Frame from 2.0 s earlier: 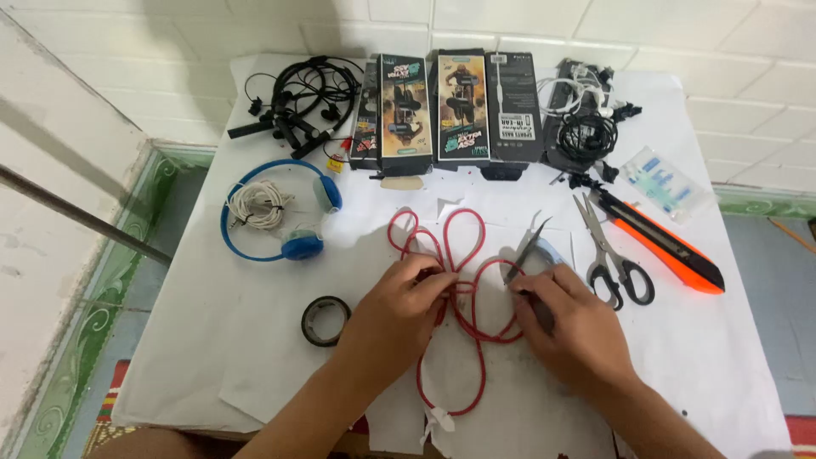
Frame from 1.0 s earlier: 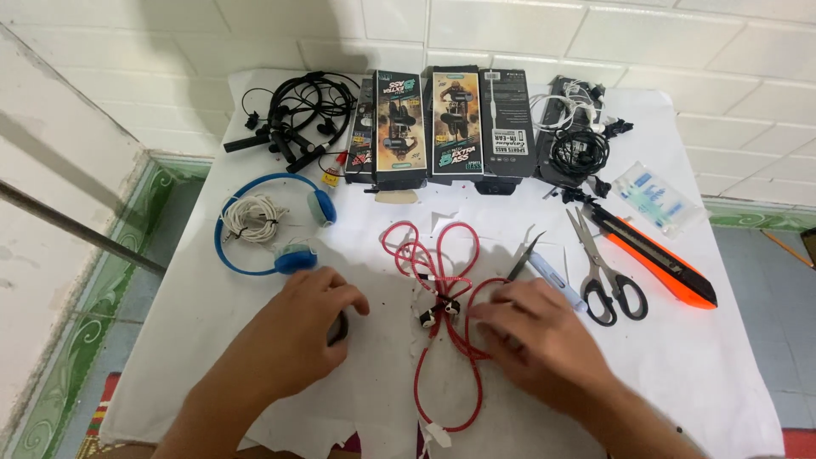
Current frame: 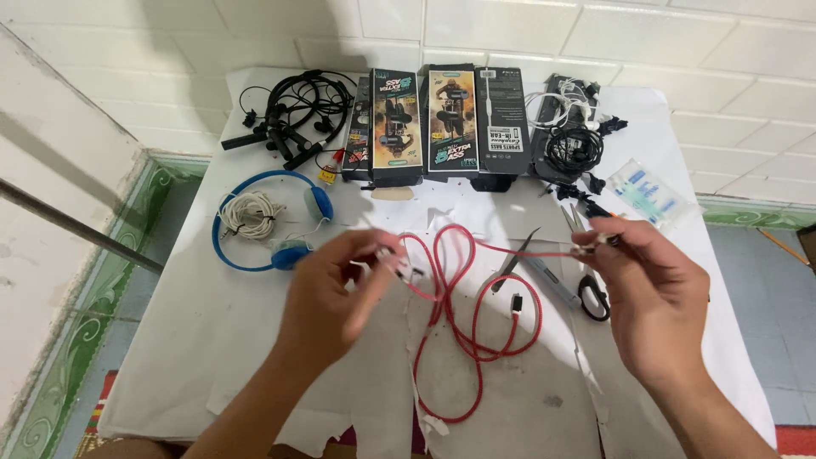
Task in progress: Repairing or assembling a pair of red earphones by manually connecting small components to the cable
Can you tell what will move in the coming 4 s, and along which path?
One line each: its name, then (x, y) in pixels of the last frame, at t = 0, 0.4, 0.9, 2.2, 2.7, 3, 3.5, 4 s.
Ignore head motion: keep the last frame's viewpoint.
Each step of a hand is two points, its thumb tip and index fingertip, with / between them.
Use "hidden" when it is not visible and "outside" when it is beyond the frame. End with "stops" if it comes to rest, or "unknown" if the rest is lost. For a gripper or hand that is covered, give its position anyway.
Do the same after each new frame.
red wired earphones: (459, 306) (459, 308) (453, 310) (468, 314) (468, 313) (474, 315) (474, 311) (463, 311)
curved metal tweezers: (514, 261) (514, 261) (514, 261) (524, 288) (596, 224) (617, 234) (515, 289) (506, 289)
left hand: (396, 268)/(402, 253) (373, 249)/(373, 208) (410, 310)/(427, 244) (422, 293)/(447, 271) (423, 281)/(437, 258) (424, 278)/(427, 246) (466, 316)/(463, 291) (461, 319)/(468, 292)
right hand: (603, 253)/(592, 225) (571, 265)/(563, 237) (483, 325)/(467, 294) (523, 268)/(528, 266) (601, 233)/(592, 216) (630, 253)/(613, 234) (506, 299)/(498, 273) (499, 304)/(495, 277)

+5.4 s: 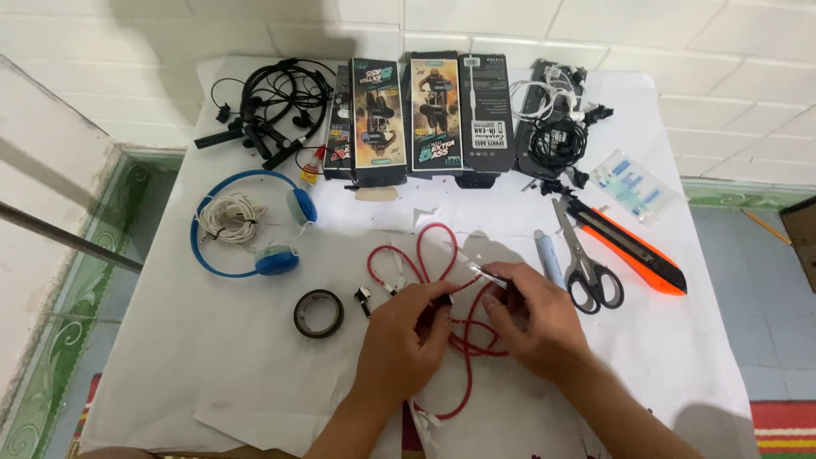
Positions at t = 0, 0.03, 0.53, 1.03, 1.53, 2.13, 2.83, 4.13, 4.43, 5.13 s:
red wired earphones: (459, 312) (461, 313) (462, 316) (459, 315) (461, 317) (456, 314) (454, 315) (468, 319) (465, 329) (462, 338)
curved metal tweezers: (496, 280) (497, 281) (495, 278) (494, 278) (496, 279) (505, 290) hidden (515, 302) (513, 303) (505, 295)
left hand: (446, 316)/(455, 288) (445, 318)/(455, 289) (443, 318)/(455, 289) (445, 319)/(459, 289) (445, 318)/(457, 288) (450, 311)/(447, 282) (446, 310)/(453, 282) (462, 322)/(455, 265) (460, 316)/(458, 249) (479, 320)/(470, 265)
right hand: (486, 302)/(486, 271) (486, 303)/(488, 271) (484, 303)/(486, 270) (484, 303)/(486, 270) (484, 300)/(486, 268) (490, 295)/(486, 276) (472, 302)/(464, 282) (512, 320)/(497, 289) (516, 325)/(495, 286) (525, 309)/(505, 287)

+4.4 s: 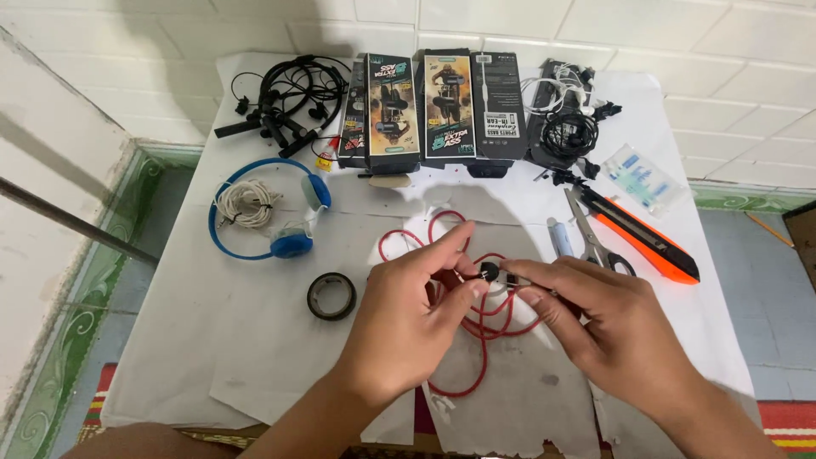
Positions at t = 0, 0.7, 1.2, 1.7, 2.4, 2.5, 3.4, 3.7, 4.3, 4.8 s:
red wired earphones: (479, 306) (476, 314) (478, 317) (478, 313) (476, 321) stops
curved metal tweezers: (525, 283) (518, 275) (511, 289) (519, 274) (542, 285) (543, 289) (535, 284) (520, 302) (523, 289) (510, 289)
left hand: (475, 293)/(473, 230) (493, 297)/(485, 246) (491, 299)/(475, 323) (496, 289)/(488, 273) (492, 297)/(481, 293) (493, 302)/(479, 299) (491, 292)/(496, 281) (484, 293)/(493, 279) (489, 290)/(478, 311) (492, 304)/(477, 316)
right hand: (528, 304)/(508, 267) (537, 289)/(518, 268) (533, 300)/(510, 275) (523, 287)/(499, 282) (528, 300)/(511, 270) (526, 305)/(504, 274) (520, 293)/(506, 294) (528, 292)/(523, 310) (516, 302)/(511, 283) (521, 301)/(509, 280)

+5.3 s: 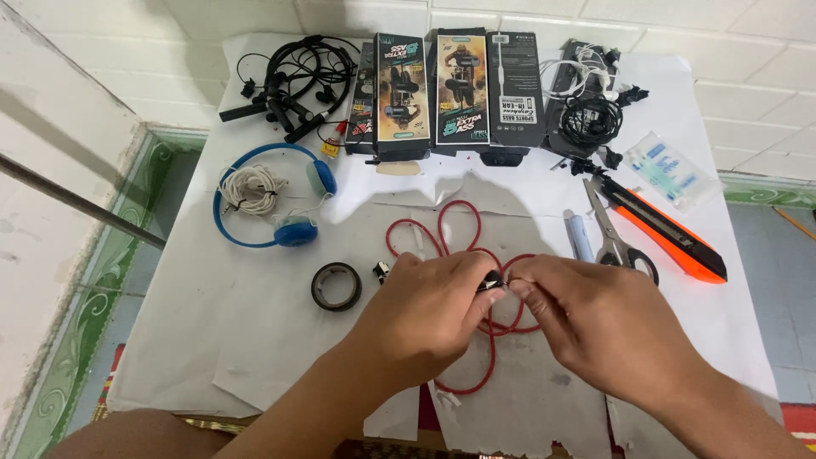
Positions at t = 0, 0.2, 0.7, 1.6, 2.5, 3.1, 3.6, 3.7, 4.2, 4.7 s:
curved metal tweezers: (513, 286) (521, 295) (556, 298) (547, 270) (537, 264) (527, 271) (540, 285) (538, 282) (513, 264) (523, 277)
left hand: (497, 295)/(488, 286) (497, 299)/(494, 288) (504, 278)/(503, 300) (504, 278)/(522, 270) (498, 269)/(509, 272) (494, 282)/(516, 281) (504, 280)/(530, 267) (495, 269)/(513, 271) (488, 254)/(498, 261) (488, 268)/(506, 272)
right hand: (528, 292)/(514, 277) (528, 292)/(509, 319) (550, 271)/(535, 280) (533, 274)/(526, 273) (532, 287)/(531, 257) (539, 274)/(517, 289) (546, 271)/(540, 297) (541, 270)/(518, 273) (523, 276)/(532, 272) (535, 278)/(534, 310)

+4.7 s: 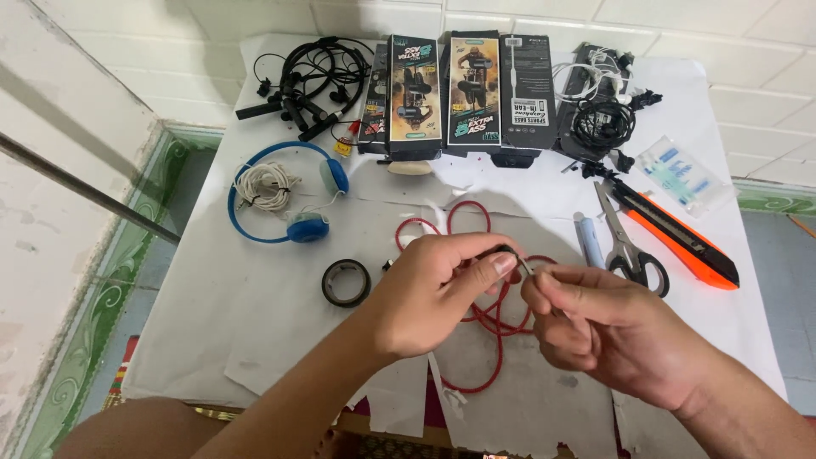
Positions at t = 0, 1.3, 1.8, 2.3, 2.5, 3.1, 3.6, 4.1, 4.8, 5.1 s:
curved metal tweezers: (535, 277) (514, 267) (512, 266) (518, 264) (518, 265) (538, 280) (523, 263) stops
left hand: (502, 266)/(520, 270) (501, 273)/(508, 276) (506, 274)/(503, 262) (501, 270)/(507, 266) (504, 272)/(507, 269) (502, 287)/(501, 295) (499, 277)/(512, 284) (512, 289)/(495, 302) (509, 278)/(518, 280) (502, 285)/(499, 257)
right hand: (547, 278)/(546, 309) (508, 271)/(507, 262) (507, 268)/(506, 259) (509, 268)/(514, 250) (516, 262)/(514, 258) (544, 295)/(537, 279) (536, 280)/(523, 256) (543, 274)/(525, 289) (544, 270)/(545, 256) (542, 272)/(538, 261)

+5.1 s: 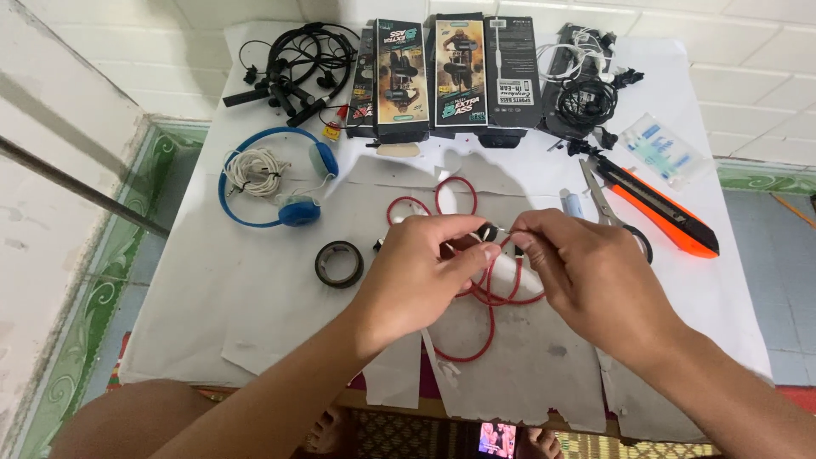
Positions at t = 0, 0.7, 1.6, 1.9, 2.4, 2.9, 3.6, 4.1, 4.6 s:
curved metal tweezers: (513, 233) (514, 235) (545, 268) (527, 246) (514, 247) (514, 247) (509, 231) (544, 271) (527, 247)
left hand: (488, 256)/(485, 232) (487, 251)/(489, 220) (493, 252)/(509, 227) (495, 253)/(490, 240) (484, 257)/(492, 249) (493, 251)/(501, 241) (503, 252)/(498, 237) (502, 277)/(514, 242) (500, 259)/(499, 255)
right hand: (527, 244)/(522, 234) (522, 245)/(521, 249) (536, 246)/(517, 259) (523, 260)/(518, 239) (510, 256)/(493, 258) (528, 266)/(513, 240) (518, 239)/(503, 265) (531, 258)/(537, 278) (525, 255)/(521, 237)

